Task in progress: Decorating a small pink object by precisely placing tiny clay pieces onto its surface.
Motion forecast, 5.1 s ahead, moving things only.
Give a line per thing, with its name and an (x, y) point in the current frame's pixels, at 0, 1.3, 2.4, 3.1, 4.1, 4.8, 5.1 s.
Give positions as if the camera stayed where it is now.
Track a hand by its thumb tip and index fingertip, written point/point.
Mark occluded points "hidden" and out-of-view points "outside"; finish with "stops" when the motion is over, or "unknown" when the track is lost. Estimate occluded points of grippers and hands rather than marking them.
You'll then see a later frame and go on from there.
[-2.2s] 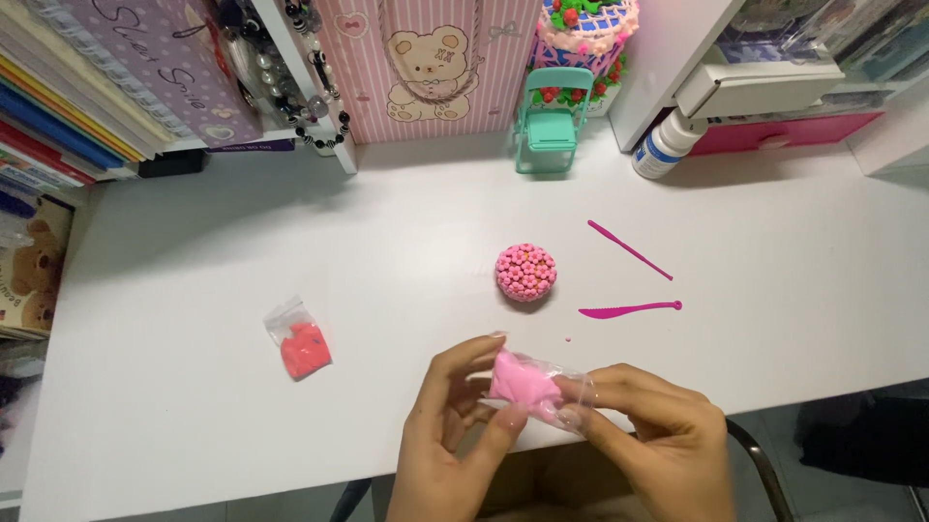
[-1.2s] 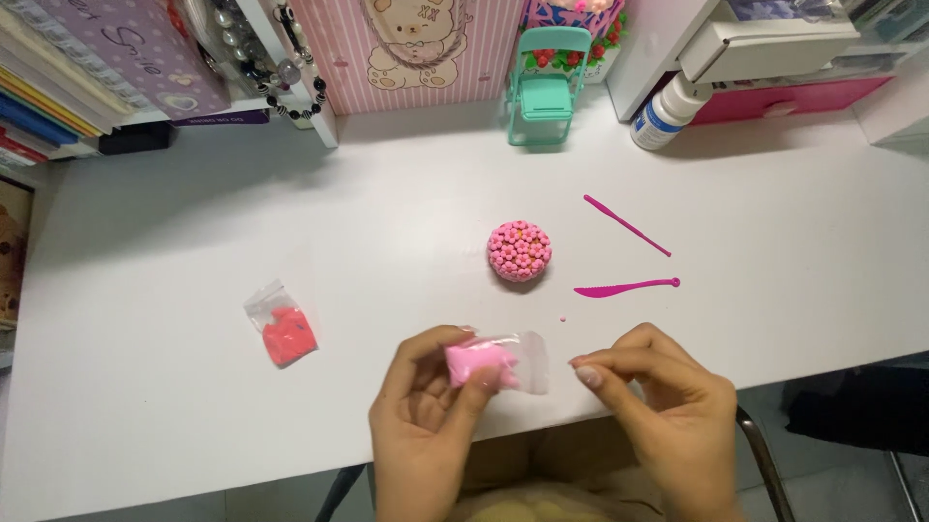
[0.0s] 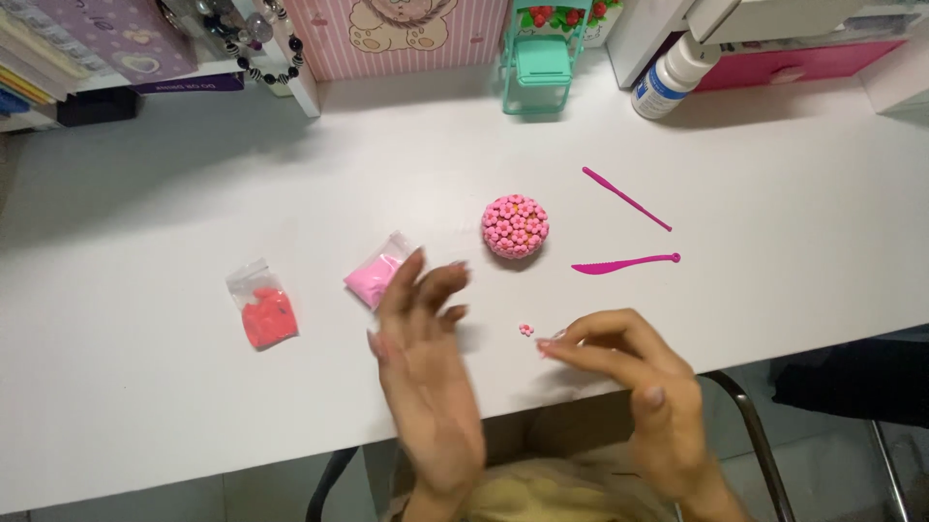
tiny pink clay bead: (541, 354) hidden hidden (502, 365) hidden (521, 318) (523, 316)
left hand: (380, 329)/(419, 257) (378, 289)/(483, 208) (388, 285)/(478, 210) (381, 300)/(471, 226) (382, 319)/(476, 248) (522, 338)/(498, 312) (527, 332)/(500, 312)
right hand: (651, 385)/(547, 345) (553, 498)/(504, 373) (580, 447)/(515, 356) (546, 406)/(509, 359) (504, 383)/(505, 375) (574, 303)/(532, 303) (572, 314)/(524, 300)

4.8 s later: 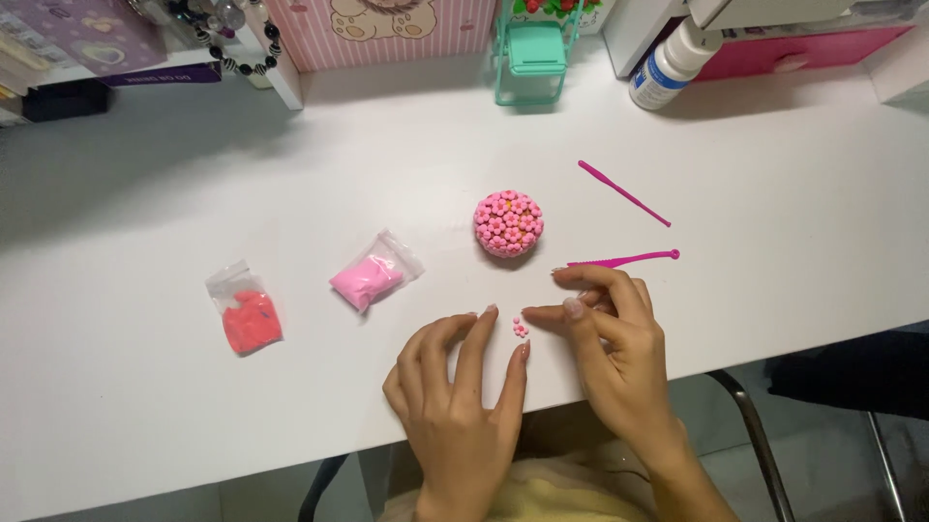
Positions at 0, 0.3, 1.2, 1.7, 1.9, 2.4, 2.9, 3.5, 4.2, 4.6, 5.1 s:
tiny pink clay flower: (521, 331) (521, 331) (521, 331) (534, 322) (562, 348) (582, 372) (604, 400) (597, 400) (594, 402) (585, 389) (573, 374)
left hand: (518, 341)/(492, 314) (523, 335)/(495, 315) (524, 332)/(512, 317) (525, 323)/(529, 310) (563, 354)/(566, 341) (606, 402)/(608, 407) (592, 392)/(607, 401) (588, 389)/(601, 399) (588, 388)/(599, 396) (589, 388)/(595, 397) (580, 391)/(588, 384)
right hand: (571, 305)/(528, 305) (570, 317)/(519, 301) (590, 329)/(533, 309) (619, 324)/(565, 296) (587, 363)/(582, 314) (592, 405)/(598, 373) (590, 406)/(599, 375) (591, 401)/(603, 375) (580, 411)/(592, 376) (570, 395)/(582, 373) (567, 392)/(577, 371)

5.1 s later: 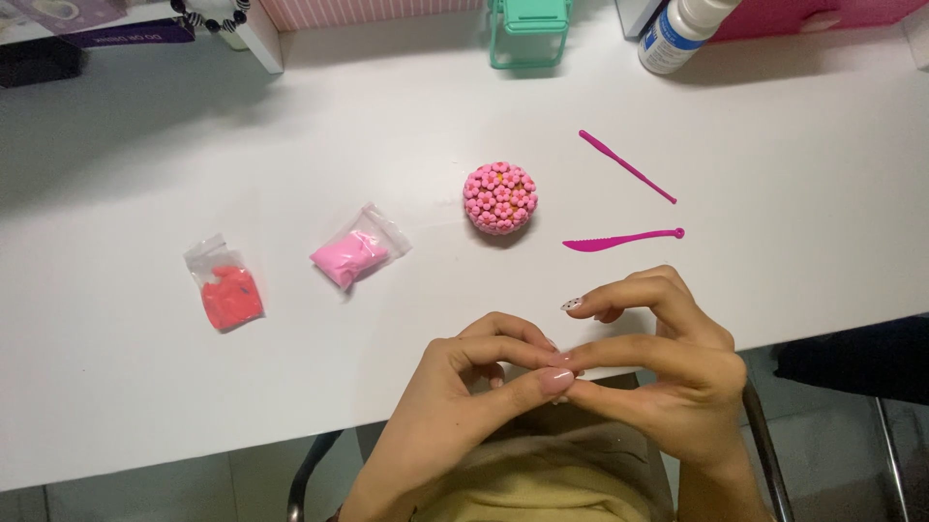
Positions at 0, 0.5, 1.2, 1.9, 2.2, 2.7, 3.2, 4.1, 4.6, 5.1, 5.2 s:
magenta plastic sculpting knife: (623, 239) (623, 239) (614, 241) (597, 275) (560, 301) (557, 303) (557, 305) (565, 302) stops
tiny pink clay flower: (560, 357) (550, 342) (511, 313) stops
left hand: (567, 376)/(575, 368) (537, 366)/(533, 324) (517, 322)/(496, 306) (513, 320)/(507, 304) (514, 319)/(509, 307) (513, 318)/(510, 306) (525, 322)/(504, 298) (520, 320)/(511, 313) (520, 320)/(512, 310) (525, 318)/(512, 304) (524, 318)/(515, 299)
right hand: (552, 377)/(563, 355) (538, 341)/(544, 322) (625, 251)/(611, 225) (602, 281)/(598, 267) (580, 301)/(567, 292) (572, 303)/(562, 293) (571, 303)/(561, 293) (579, 304)/(565, 293) (577, 307)/(563, 295) (587, 299)/(571, 292) (587, 298)/(570, 292)

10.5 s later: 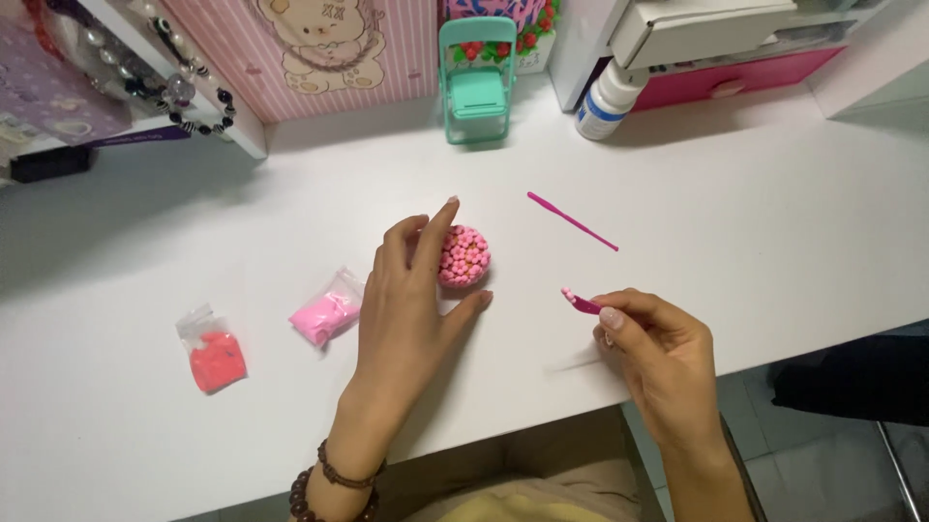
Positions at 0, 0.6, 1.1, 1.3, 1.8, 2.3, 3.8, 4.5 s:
ball covered in pink clay flowers: (459, 255) (509, 293) (519, 318) (522, 323) (526, 329) (525, 332) (530, 332) (553, 362)
magenta plastic sculpting knife: (598, 310) (657, 326) (626, 350) (626, 356) (634, 369) (641, 375) (630, 373) (772, 358)
tiny pink clay flower: (568, 293) (632, 311) (562, 331) (561, 335) (566, 345) (568, 349) (567, 350) (584, 383)
left hand: (480, 298)/(451, 207) (513, 324)/(507, 258) (537, 372)/(529, 282) (539, 375)/(529, 284) (544, 385)/(534, 290) (545, 388)/(532, 294) (552, 388)/(536, 296) (573, 424)/(559, 322)
right hand: (606, 315)/(599, 303) (664, 335)/(653, 324) (639, 347)/(646, 342) (639, 350)/(639, 345) (650, 364)/(649, 362) (655, 365)/(653, 364) (643, 368)/(649, 363) (611, 435)/(683, 389)

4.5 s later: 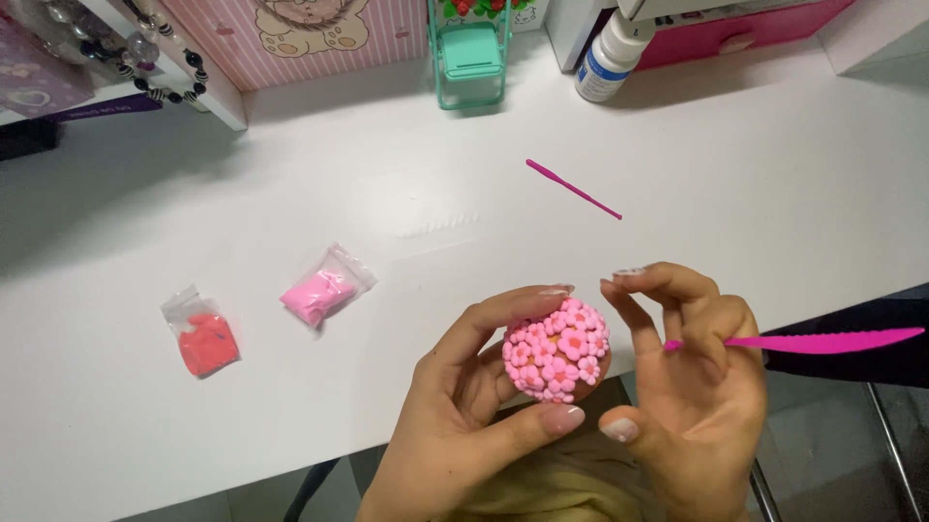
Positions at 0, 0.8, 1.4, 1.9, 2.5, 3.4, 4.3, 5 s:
bag of pink clay: (327, 289) (327, 289) (327, 289) (327, 289) (327, 289) (379, 325) (301, 293) (301, 293)
bag of red clay: (203, 335) (203, 335) (203, 335) (203, 335) (203, 335) (203, 335) (203, 335) (290, 401)
ball covered in pink clay flowers: (556, 349) (563, 349) (550, 335) (478, 294) (443, 241) stops
magenta plastic sculpting knife: (791, 342) (756, 300) (729, 276) (594, 253) (567, 266) (561, 271) stops
tiny pink clay flower: (588, 370) (598, 372) (577, 353) hidden hidden hidden hidden hidden
left hand: (577, 414)/(560, 306) (586, 416)/(570, 312) (567, 400)/(557, 302) (502, 332)/(475, 250) (466, 288)/(453, 201) (424, 343)/(379, 273) (272, 284)/(144, 267) (340, 390)/(236, 348)
right hand: (617, 423)/(691, 373) (615, 368)/(671, 350) (639, 325)/(657, 329) (613, 253)/(600, 286) (574, 263)/(576, 262) (588, 312)/(587, 304) (499, 361)/(494, 344) (489, 399)/(474, 387)

